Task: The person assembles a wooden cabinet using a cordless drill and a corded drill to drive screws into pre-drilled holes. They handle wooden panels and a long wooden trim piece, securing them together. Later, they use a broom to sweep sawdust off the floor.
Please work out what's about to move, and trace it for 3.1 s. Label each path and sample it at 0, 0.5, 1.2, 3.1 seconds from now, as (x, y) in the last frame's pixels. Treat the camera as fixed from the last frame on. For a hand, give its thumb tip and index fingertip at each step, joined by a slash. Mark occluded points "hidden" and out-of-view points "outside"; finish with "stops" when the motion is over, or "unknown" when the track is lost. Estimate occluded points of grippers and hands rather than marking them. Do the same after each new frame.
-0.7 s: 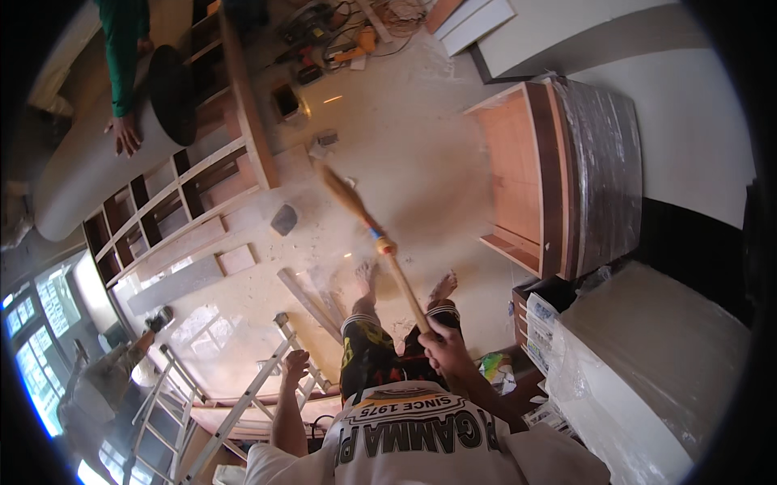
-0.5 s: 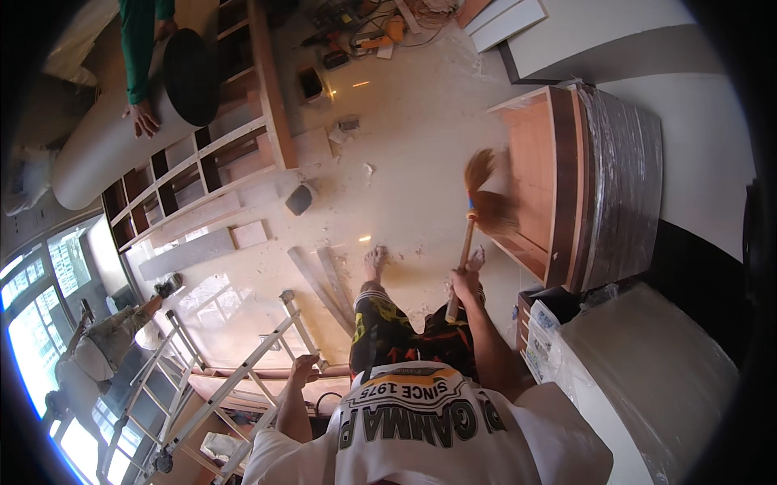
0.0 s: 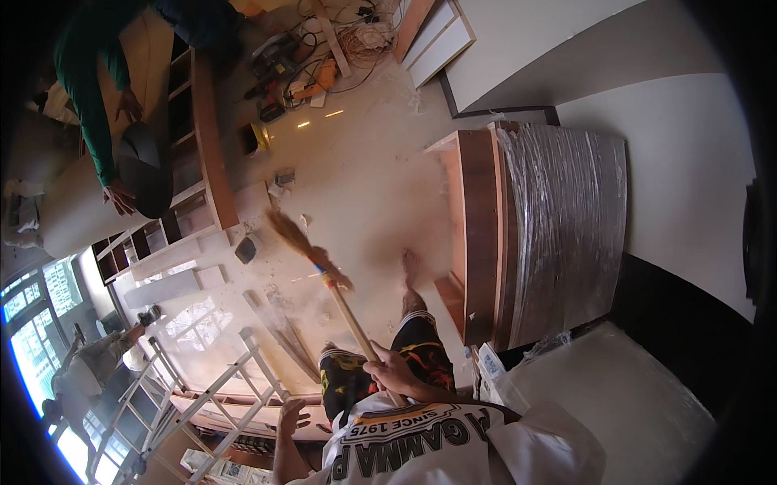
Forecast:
soft grass broom with wooden handle: (325, 274) (352, 171) (388, 112) (429, 258)
left hand: (304, 402)/(302, 401) (308, 396)/(311, 393) (218, 281)/(227, 278) (298, 121)/(301, 116)
right hand: (368, 366)/(368, 341) (343, 214)/(348, 217) (376, 147)/(381, 151) (368, 276)/(381, 277)

